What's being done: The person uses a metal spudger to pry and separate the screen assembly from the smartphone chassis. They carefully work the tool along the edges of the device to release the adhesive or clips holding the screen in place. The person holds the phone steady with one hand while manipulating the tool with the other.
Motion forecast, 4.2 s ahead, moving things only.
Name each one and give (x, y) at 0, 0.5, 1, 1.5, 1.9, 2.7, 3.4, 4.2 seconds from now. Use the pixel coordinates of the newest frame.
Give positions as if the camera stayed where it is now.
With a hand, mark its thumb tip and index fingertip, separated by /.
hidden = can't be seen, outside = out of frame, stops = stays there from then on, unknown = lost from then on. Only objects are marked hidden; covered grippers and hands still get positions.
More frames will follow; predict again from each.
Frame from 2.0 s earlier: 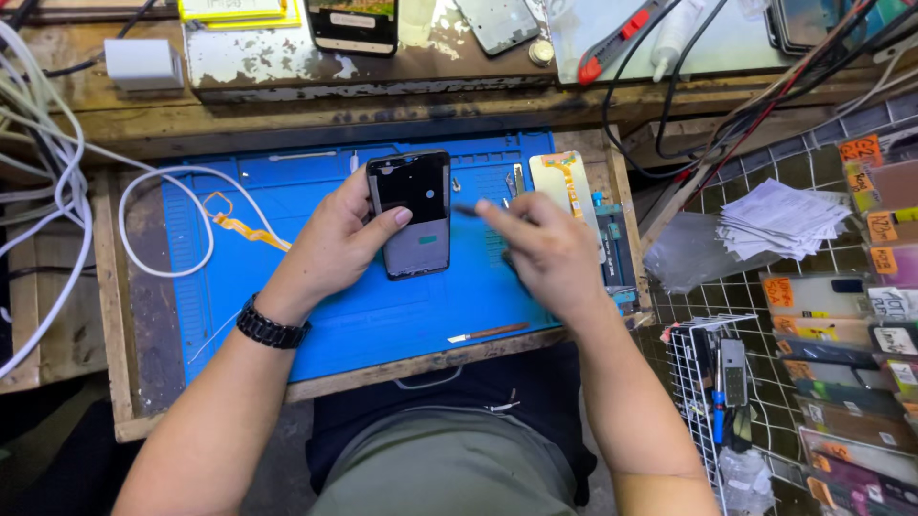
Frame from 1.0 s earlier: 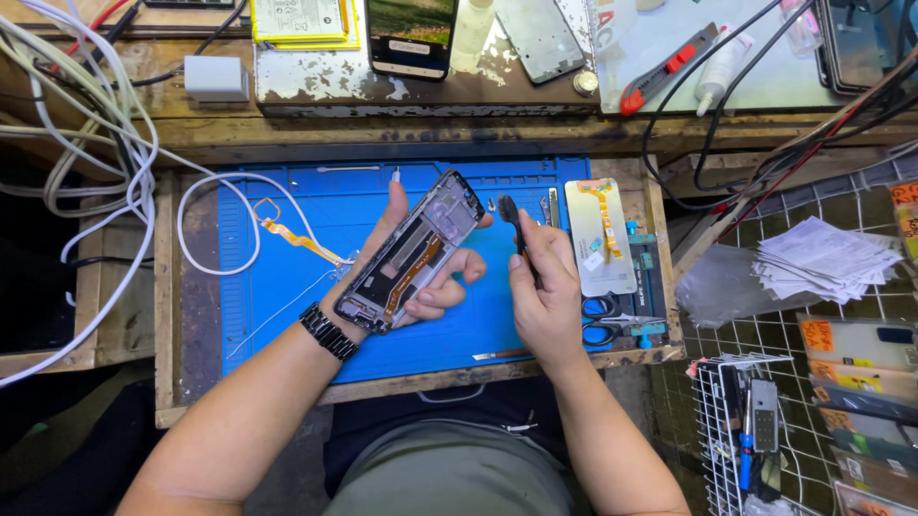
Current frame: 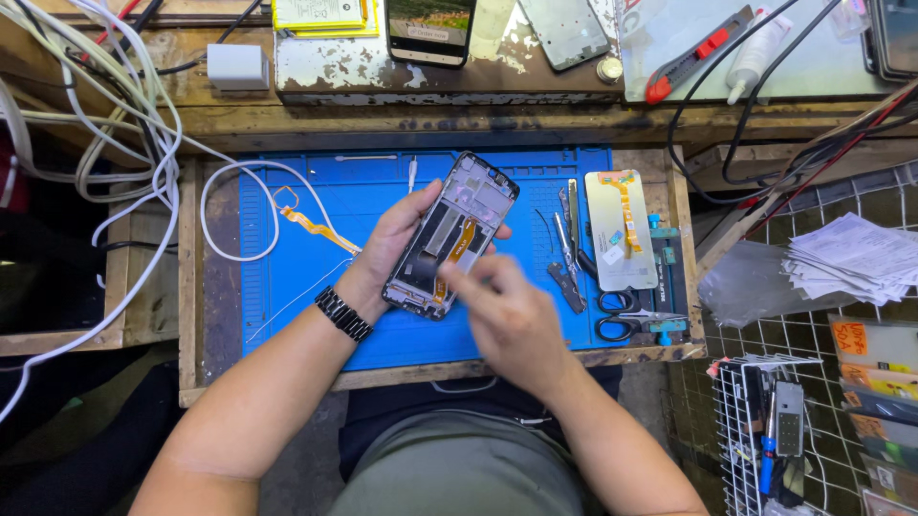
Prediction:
black and grey smartphone chassis: (450, 235) (448, 232) (445, 229) (445, 230) (445, 233) (447, 240) (444, 232) (438, 222)
small black brush tool: (458, 282) (468, 276) (499, 267) (508, 254) (554, 226) (520, 208) (518, 205) (543, 152)
left hand: (433, 181)/(492, 199) (428, 175)/(492, 195) (423, 176)/(482, 189) (434, 181)/(485, 197) (429, 183)/(482, 196) (436, 191)/(484, 208) (428, 183)/(481, 197) (418, 167)/(473, 177)
right hand: (479, 298)/(449, 259) (495, 300)/(466, 264) (517, 306)/(487, 268) (524, 288)/(497, 253) (555, 256)/(545, 213) (520, 230)/(511, 190) (518, 237)/(505, 196) (544, 186)/(544, 142)

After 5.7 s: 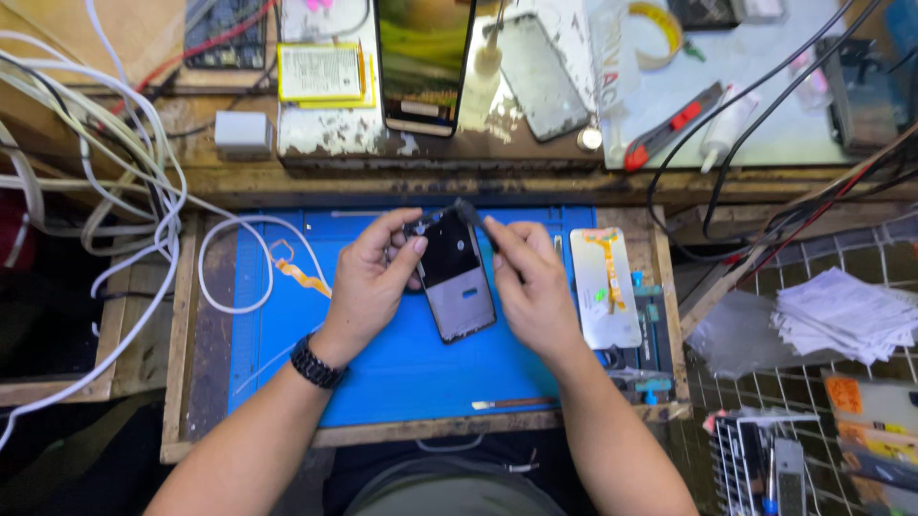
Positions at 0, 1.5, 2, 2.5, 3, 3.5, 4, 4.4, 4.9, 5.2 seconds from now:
black and grey smartphone chassis: (453, 275) (451, 270) (451, 269) (451, 269) (431, 252) (427, 242) (435, 239) (445, 239) stops
small black brush tool: (488, 235) (482, 252) (491, 254) (484, 248) (468, 248) (476, 249) (462, 158) (478, 145) (465, 159) (461, 162)
left hand: (423, 244)/(423, 214) (424, 247)/(424, 215) (437, 254)/(433, 217) (441, 257)/(445, 219) (414, 238)/(413, 205) (409, 232)/(411, 204) (422, 222)/(424, 197) (433, 224)/(437, 200) stops
right hand: (498, 257)/(489, 218) (482, 268)/(479, 233) (484, 261)/(478, 244) (482, 259)/(476, 220) (476, 269)/(469, 231) (478, 267)/(480, 222) (473, 169)/(454, 98) (478, 151)/(469, 74) (473, 167)/(455, 97) (466, 166)/(455, 96)

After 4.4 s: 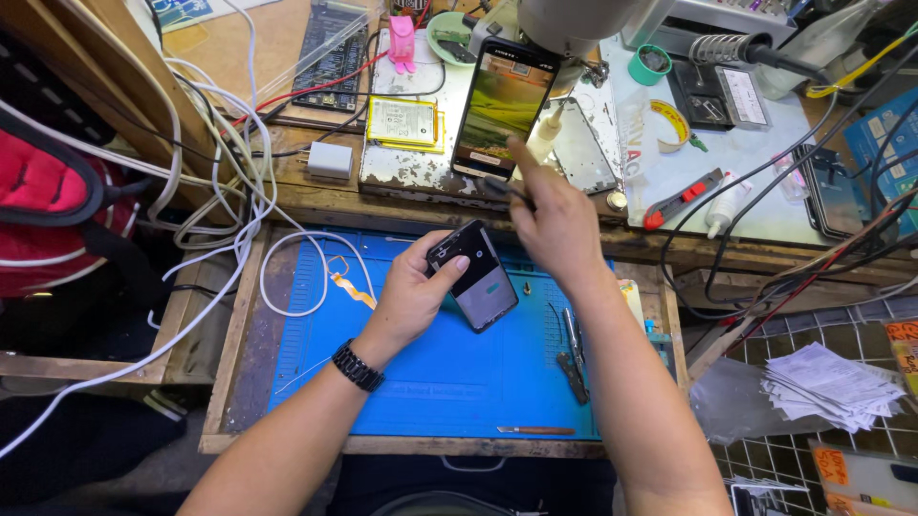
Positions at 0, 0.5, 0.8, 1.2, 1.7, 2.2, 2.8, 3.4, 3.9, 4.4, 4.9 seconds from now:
small black brush tool: (515, 195) (500, 207) (497, 208) (494, 224) (492, 225) (492, 228) (485, 205) (488, 211) (488, 209) (496, 208) (496, 207)
right hand: (514, 200)/(516, 136) (505, 214)/(499, 154) (500, 213)/(499, 153) (498, 224)/(485, 183) (498, 228)/(488, 179) (497, 231)/(491, 180) (489, 205)/(502, 136) (494, 208)/(505, 148) (491, 213)/(487, 153) (499, 211)/(511, 152) (499, 211)/(513, 149)

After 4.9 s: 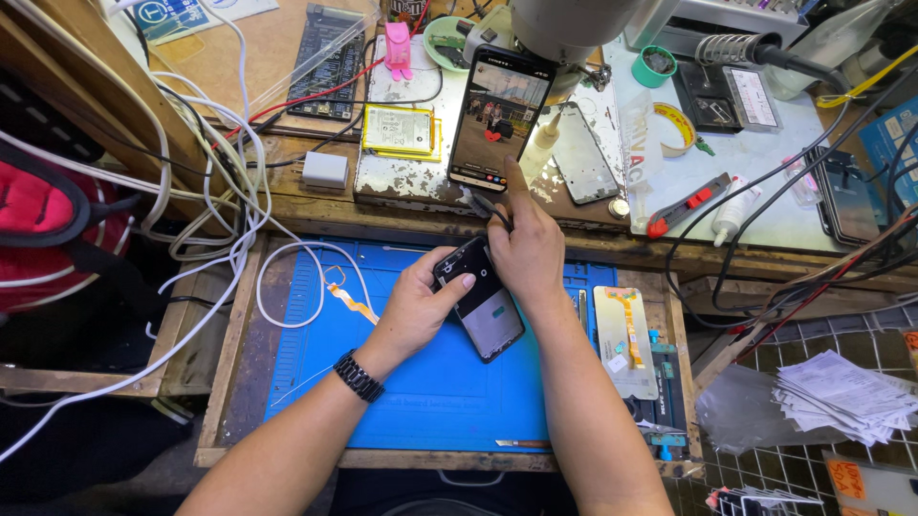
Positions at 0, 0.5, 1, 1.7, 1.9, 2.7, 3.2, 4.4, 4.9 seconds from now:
black and grey smartphone chassis: (479, 297) (480, 297) (477, 297) (479, 299) (480, 298) (479, 300) (479, 296) (463, 282) (460, 284)
small black brush tool: (496, 214) (495, 214) (496, 222) (492, 216) (491, 212) (491, 216) (491, 215) (492, 261) (492, 266)
left hand: (472, 279)/(475, 258) (473, 280)/(476, 259) (470, 279)/(473, 258) (471, 279)/(474, 260) (472, 279)/(474, 257) (472, 280)/(475, 262) (470, 276)/(472, 255) (454, 263)/(457, 241) (454, 264)/(456, 242)
right hand: (500, 217)/(513, 155) (498, 219)/(514, 157) (498, 229)/(515, 164) (493, 220)/(510, 157) (493, 219)/(513, 155) (492, 220)/(520, 155) (493, 223)/(520, 157) (491, 278)/(490, 229) (505, 290)/(481, 242)

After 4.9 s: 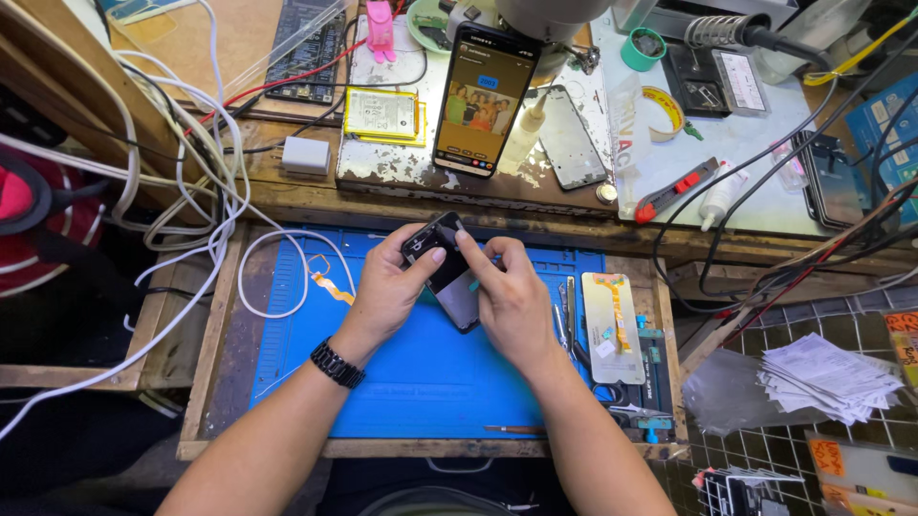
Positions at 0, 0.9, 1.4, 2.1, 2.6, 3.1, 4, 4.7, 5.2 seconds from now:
small black brush tool: (480, 254) (469, 232) (464, 182) (448, 189) (464, 194) (462, 194) (460, 195) stops
right hand: (493, 278)/(469, 229) (469, 236)/(504, 167) (456, 185)/(511, 122) (443, 192)/(474, 121) (461, 199)/(507, 134) (457, 200)/(506, 135) (457, 201)/(505, 139) stops

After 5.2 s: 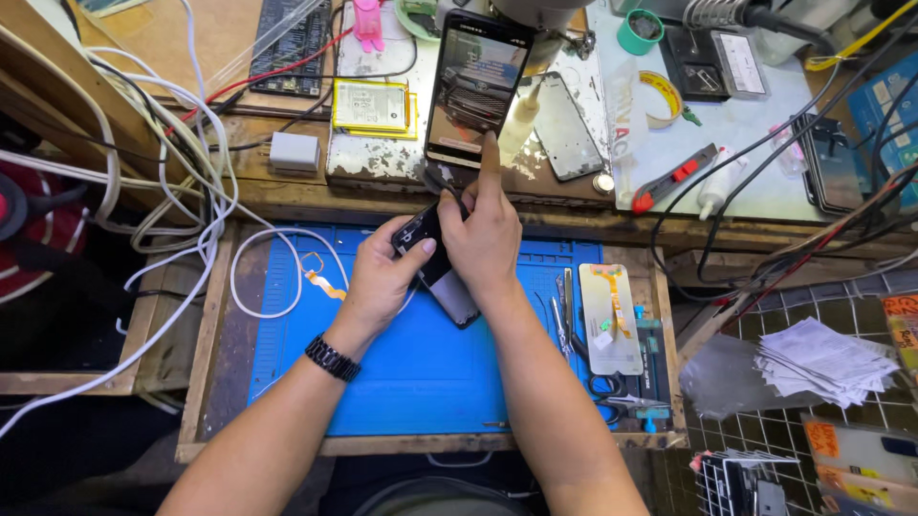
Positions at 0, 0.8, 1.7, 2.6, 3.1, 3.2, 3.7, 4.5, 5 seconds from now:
black and grey smartphone chassis: (439, 265) (427, 254) (434, 258) (426, 250) (422, 246) (422, 246) (417, 246) stops
small black brush tool: (450, 191) (445, 217) (469, 247) (466, 254) (468, 254) (461, 253) (456, 256) (442, 271) (448, 256)
left hand: (435, 244)/(436, 223) (419, 233)/(419, 211) (421, 239)/(420, 216) (410, 234)/(409, 211) (400, 228)/(401, 209) (399, 229)/(400, 208) (396, 229)/(395, 208) stops
right hand: (448, 198)/(498, 135) (440, 213)/(449, 177) (472, 262)/(470, 230) (470, 260)/(468, 228) (469, 262)/(464, 232) (466, 265)/(458, 232) (465, 274)/(447, 242) (456, 284)/(434, 252) (464, 279)/(444, 238)

